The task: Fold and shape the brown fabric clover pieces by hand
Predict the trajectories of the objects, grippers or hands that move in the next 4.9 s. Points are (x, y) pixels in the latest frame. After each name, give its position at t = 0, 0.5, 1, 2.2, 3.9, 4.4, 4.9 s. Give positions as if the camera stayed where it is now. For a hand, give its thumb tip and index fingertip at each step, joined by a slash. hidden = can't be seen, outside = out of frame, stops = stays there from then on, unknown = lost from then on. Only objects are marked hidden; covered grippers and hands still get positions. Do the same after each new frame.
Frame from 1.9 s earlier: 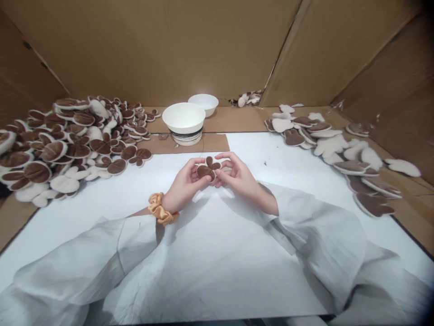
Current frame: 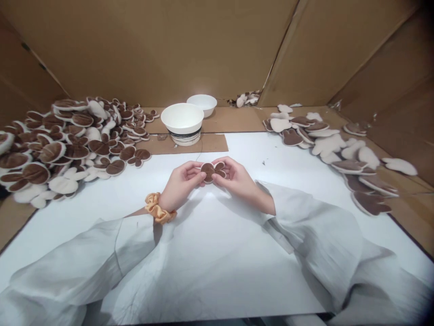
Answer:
brown fabric clover piece with white edge: (212, 172) (161, 146) (25, 141) hidden hidden hidden hidden
left hand: (208, 174)/(207, 168) (158, 151)/(146, 136) (38, 141)/(6, 127) (105, 185)/(104, 169) unknown
right hand: (212, 177)/(213, 167) (216, 174)/(217, 163) (221, 179)/(221, 171) (231, 178)/(234, 178) (284, 142)/(294, 134) (281, 142)/(289, 140) (276, 147)/(285, 144)

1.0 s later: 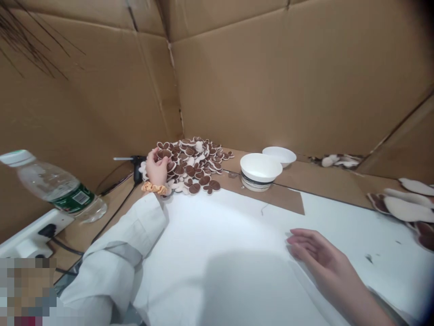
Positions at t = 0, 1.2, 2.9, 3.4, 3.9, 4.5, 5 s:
brown fabric clover piece with white edge: (425, 235) (425, 235) outside outside (432, 240) (271, 252) (267, 243)
left hand: (167, 157)/(160, 147) (184, 197)/(188, 184) unknown
right hand: (291, 244)/(291, 234) (306, 249)/(310, 252) (423, 239)/outside (413, 237)/outside (400, 240)/(425, 244) (277, 272)/(272, 250) (264, 255)/(263, 239)

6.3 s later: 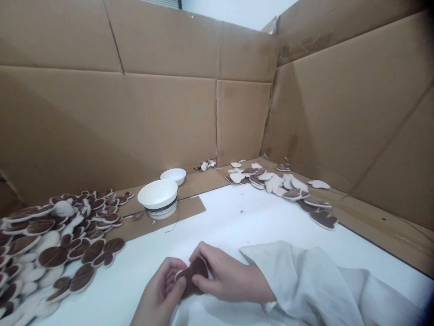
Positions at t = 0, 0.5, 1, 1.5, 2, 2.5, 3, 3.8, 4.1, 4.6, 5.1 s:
brown fabric clover piece with white edge: (193, 274) (191, 282) (191, 266) (189, 265) (188, 266) (190, 261) (192, 261) (193, 263) (195, 261) (198, 258) (199, 257)
left hand: (188, 273)/(187, 272) (184, 275)/(187, 278) (181, 267)/(182, 266) (180, 273)/(184, 262) (180, 271)/(186, 262) (185, 272)/(189, 264) (183, 272)/(189, 263) (186, 272)/(191, 264) (184, 272)/(190, 262) (194, 267)/(196, 264) (190, 262)/(197, 265)
right hand: (198, 282)/(192, 267) (197, 276)/(194, 274) (200, 262)/(204, 261) (200, 261)/(198, 261) (197, 262)/(189, 270) (193, 262)/(188, 275) (201, 256)/(199, 272) (200, 259)/(198, 268) (208, 254)/(207, 265) (207, 253)/(206, 266) (210, 251)/(210, 264)

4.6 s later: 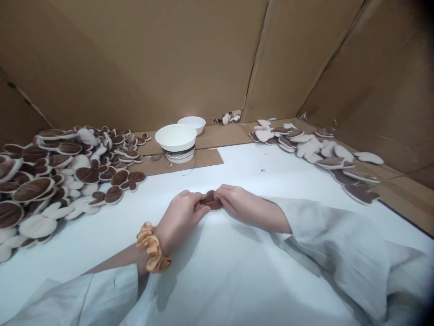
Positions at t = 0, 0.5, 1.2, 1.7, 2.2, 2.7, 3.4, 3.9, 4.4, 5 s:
left hand: (207, 206)/(209, 204) (204, 202)/(210, 205) (206, 201)/(211, 203) (206, 200)/(210, 202) (208, 201)/(211, 202) (199, 198)/(203, 198) (205, 203)/(210, 201) (207, 203)/(210, 202) (210, 205)/(211, 201) (211, 207)/(208, 207)
right hand: (221, 198)/(219, 208) (224, 197)/(223, 207) (212, 205)/(209, 199) (213, 202)/(209, 201) (211, 207)/(209, 200) (220, 191)/(221, 182) (214, 205)/(212, 199) (212, 210)/(210, 197) (214, 206)/(214, 200) (214, 213)/(218, 207)

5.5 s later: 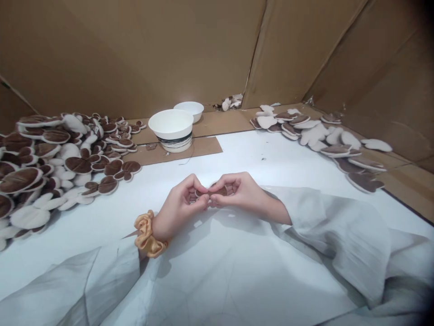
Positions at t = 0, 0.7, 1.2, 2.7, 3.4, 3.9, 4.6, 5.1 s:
brown fabric clover piece with white edge: (210, 193) (213, 191) (213, 185) (193, 163) (185, 176) (178, 190) (186, 168) (180, 189)
white paper bowl with black band: (172, 129) (172, 129) (172, 129) (172, 129) (172, 129) (172, 129) (172, 129) (175, 141)
left hand: (209, 196)/(202, 196) (168, 163)/(169, 161) (181, 166)/(184, 165) (179, 179)/(180, 189) (179, 181)/(182, 181) (177, 174)/(178, 179) (184, 181)/(183, 187) (174, 174)/(177, 180)
right hand: (211, 200)/(209, 194) (214, 195)/(217, 194) (215, 188)/(219, 189) (193, 166)/(196, 166) (179, 178)/(183, 177) (181, 192)/(186, 190) (187, 172)/(195, 172) (184, 191)/(187, 191)

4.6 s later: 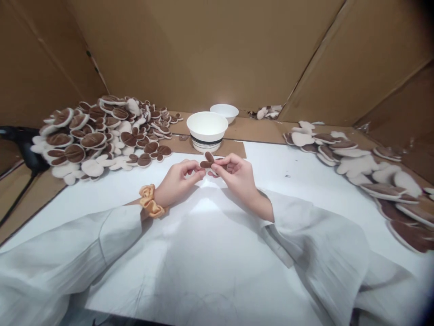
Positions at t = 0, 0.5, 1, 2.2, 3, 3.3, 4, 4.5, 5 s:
brown fabric clover piece with white edge: (211, 162) (201, 179) (199, 180) (201, 180) (212, 163) (210, 165) (203, 180) (220, 156) (221, 157)
white paper bowl with black band: (207, 131) (208, 136) stops
left hand: (205, 173)/(203, 178) (199, 164)/(200, 171) (209, 168)/(203, 173) (198, 167)/(200, 173) (213, 174)/(210, 180) (203, 175)/(204, 181) (209, 178)/(208, 180) (218, 175)/(211, 183) (227, 167)/(227, 164)
right hand: (211, 166)/(218, 168) (204, 182)/(206, 183) (204, 186)/(206, 187) (207, 184)/(206, 187) (216, 167)/(218, 170) (212, 171)/(214, 173) (208, 185)/(210, 190) (222, 165)/(225, 167) (224, 163)/(227, 166)

